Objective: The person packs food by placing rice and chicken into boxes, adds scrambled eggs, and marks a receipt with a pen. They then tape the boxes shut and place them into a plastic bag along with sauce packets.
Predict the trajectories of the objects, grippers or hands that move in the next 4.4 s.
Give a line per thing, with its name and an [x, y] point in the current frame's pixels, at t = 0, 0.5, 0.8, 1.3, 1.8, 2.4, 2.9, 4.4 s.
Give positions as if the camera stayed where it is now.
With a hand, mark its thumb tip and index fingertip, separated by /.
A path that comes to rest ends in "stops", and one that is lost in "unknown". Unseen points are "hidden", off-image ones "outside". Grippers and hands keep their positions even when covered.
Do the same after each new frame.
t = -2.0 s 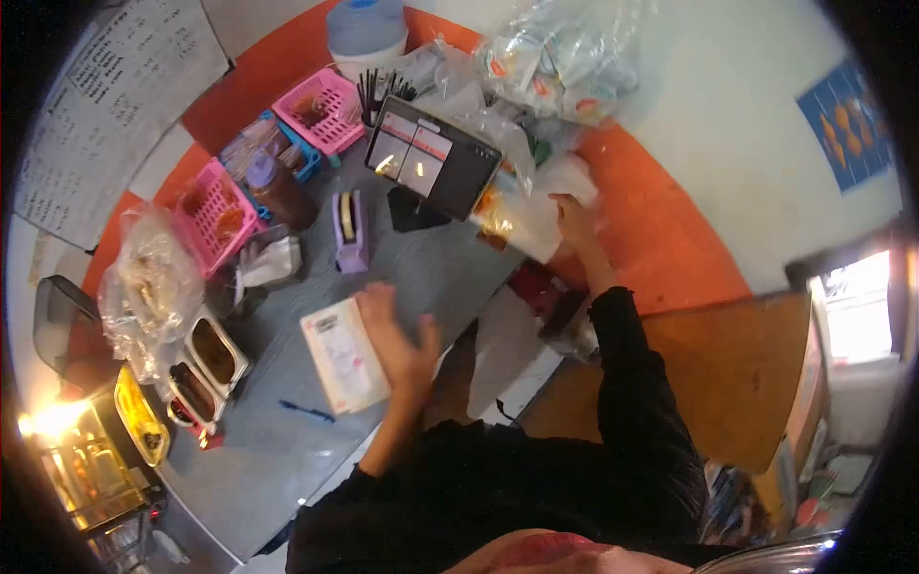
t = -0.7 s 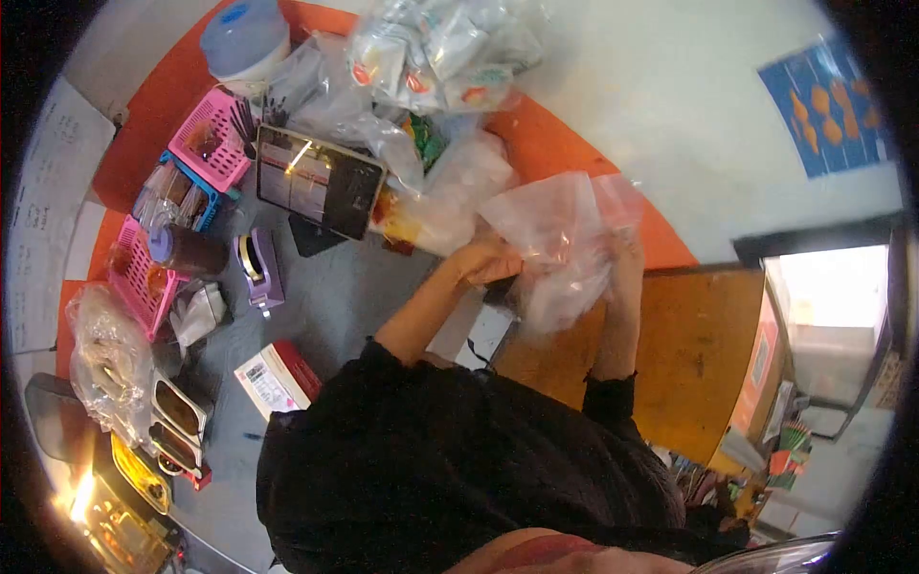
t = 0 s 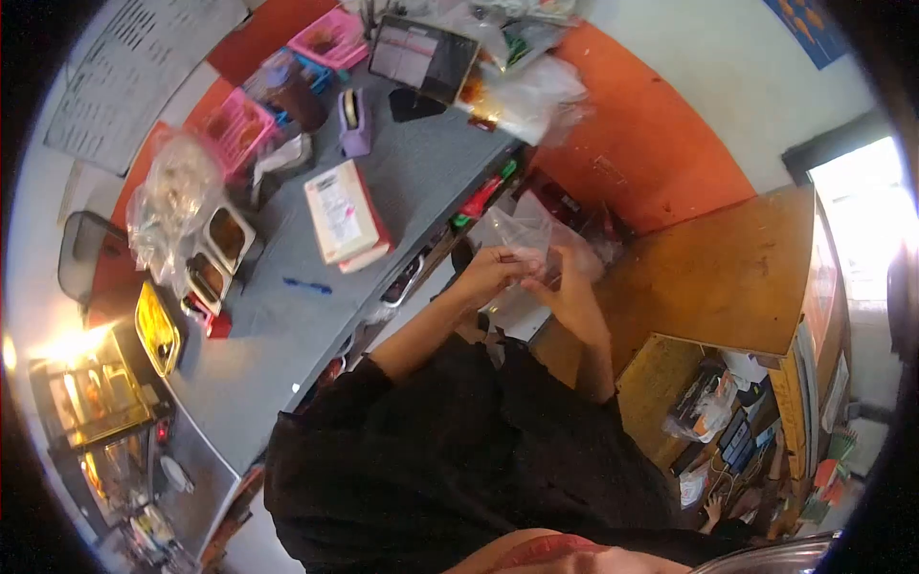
clear plastic carrier bag: [528, 247] [414, 279] [307, 237] [257, 185] [290, 174] [299, 223] [285, 240] [275, 234]
left hand: [533, 253]/[535, 262] [436, 264]/[438, 263] [268, 244]/[259, 245] [200, 242]/[182, 241] [267, 178]/[250, 182] [274, 233]/[268, 238] [260, 247]/[269, 262] [254, 245]/[267, 261]
right hand: [538, 272]/[553, 253] [437, 291]/[444, 291] [377, 213]/[385, 222] [336, 101]/[362, 113] [407, 89]/[411, 69] [416, 89]/[408, 70] [277, 163]/[274, 161] [275, 151]/[285, 146]

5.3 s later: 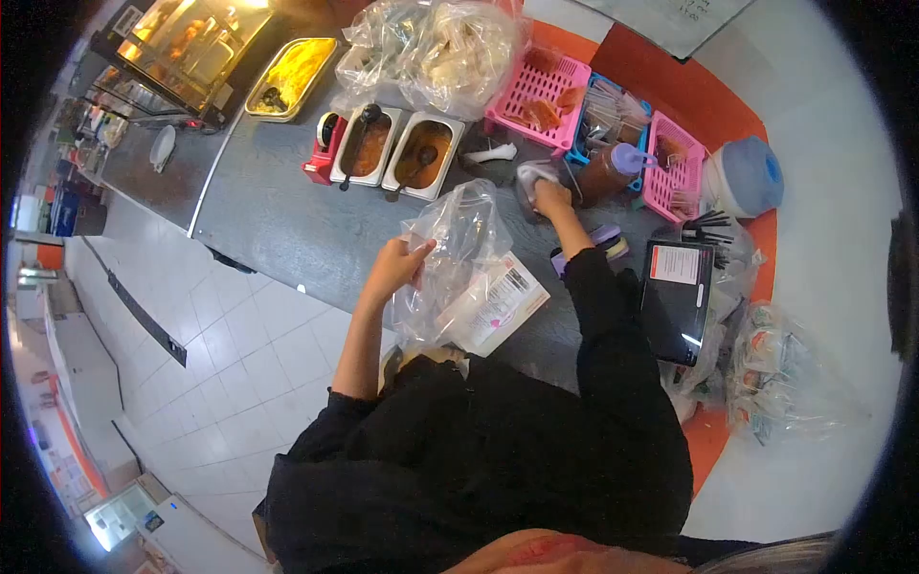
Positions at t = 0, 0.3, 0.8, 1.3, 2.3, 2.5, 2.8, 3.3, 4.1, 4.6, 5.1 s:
clear plastic carrier bag: [454, 258] [446, 264] [465, 243] [389, 237] [454, 261] [504, 263] [486, 263] [451, 330] [479, 331] [525, 321] [496, 305]
stack of two red and white food boxes: [494, 303] [494, 303] [494, 303] [494, 303] [496, 305] [530, 340] [612, 410] [536, 324] [503, 364] [516, 314] [510, 300]
small folded clear plastic glove: [534, 179] [546, 170] [569, 147] hidden hidden hidden hidden hidden hidden hidden hidden
left hand: [432, 241]/[419, 260] [428, 246]/[416, 266] [442, 227]/[443, 240] [294, 214]/[306, 196] [474, 281]/[472, 283] [460, 275]/[475, 263] [495, 274]/[511, 260] [485, 280]/[487, 285] [526, 327]/[538, 322] [477, 267]/[503, 283] [470, 272]/[472, 236]
right hand: [537, 205]/[540, 196] [552, 185]/[558, 178] [592, 164]/[588, 150] [448, 275]/[458, 266] [516, 314]/[514, 305] [549, 368]/[550, 345] [632, 462]/[638, 423] [557, 353]/[549, 326] [526, 378]/[517, 360] [544, 338]/[538, 315] [469, 356]/[484, 363]

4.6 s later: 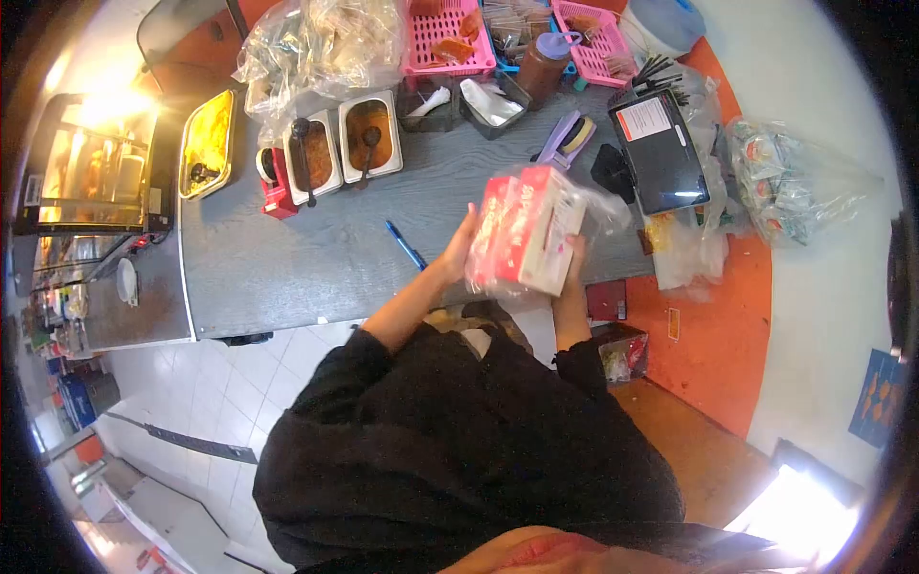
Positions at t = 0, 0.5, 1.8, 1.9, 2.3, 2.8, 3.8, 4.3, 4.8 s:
clear plastic carrier bag: [543, 230] [510, 227] [537, 240] [544, 226] [539, 234] [559, 248] [466, 210] [472, 211] [479, 221]
stack of two red and white food boxes: [528, 232] [515, 224] [515, 224] [515, 224] [532, 231] [542, 247] [463, 227] [477, 214] [477, 219]
left hand: [474, 203]/[504, 207] [471, 209]/[454, 177] [557, 222]/[565, 186] [564, 208]/[562, 169] [521, 259]/[547, 195] [571, 249]/[593, 226] [450, 218]/[440, 199] [473, 229]/[458, 204] [468, 238]/[474, 205]
right hand: [568, 237]/[549, 220] [510, 288]/[526, 290] [540, 217]/[547, 198] [533, 218]/[561, 186] [528, 223]/[532, 208] [580, 278]/[613, 238] [461, 82]/[458, 79] [433, 92]/[433, 92] [437, 77]/[437, 77]

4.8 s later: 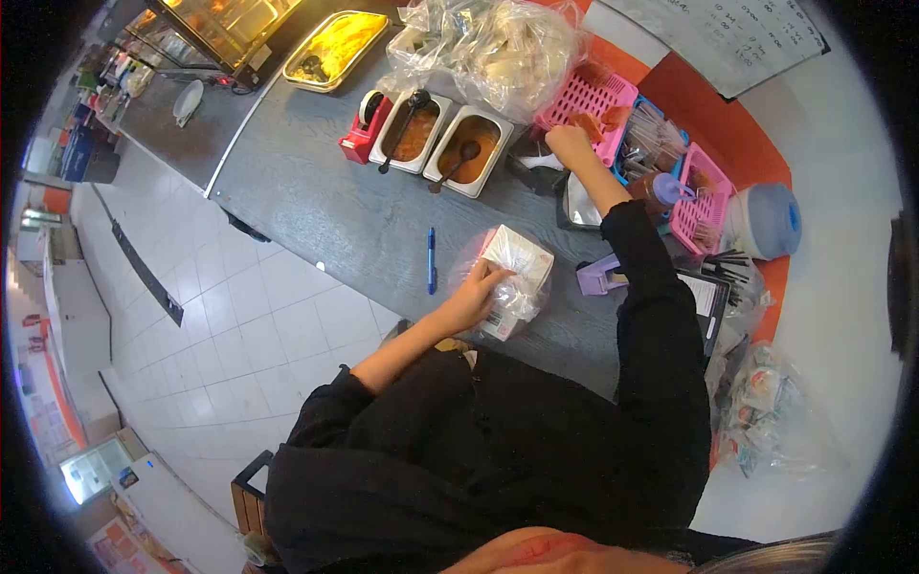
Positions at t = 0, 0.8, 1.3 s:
left hand: [488, 294]/[512, 273] [503, 275]/[517, 264] [511, 273]/[500, 263]
right hand: [559, 143]/[559, 143] [523, 284]/[526, 276] [520, 297]/[522, 293]

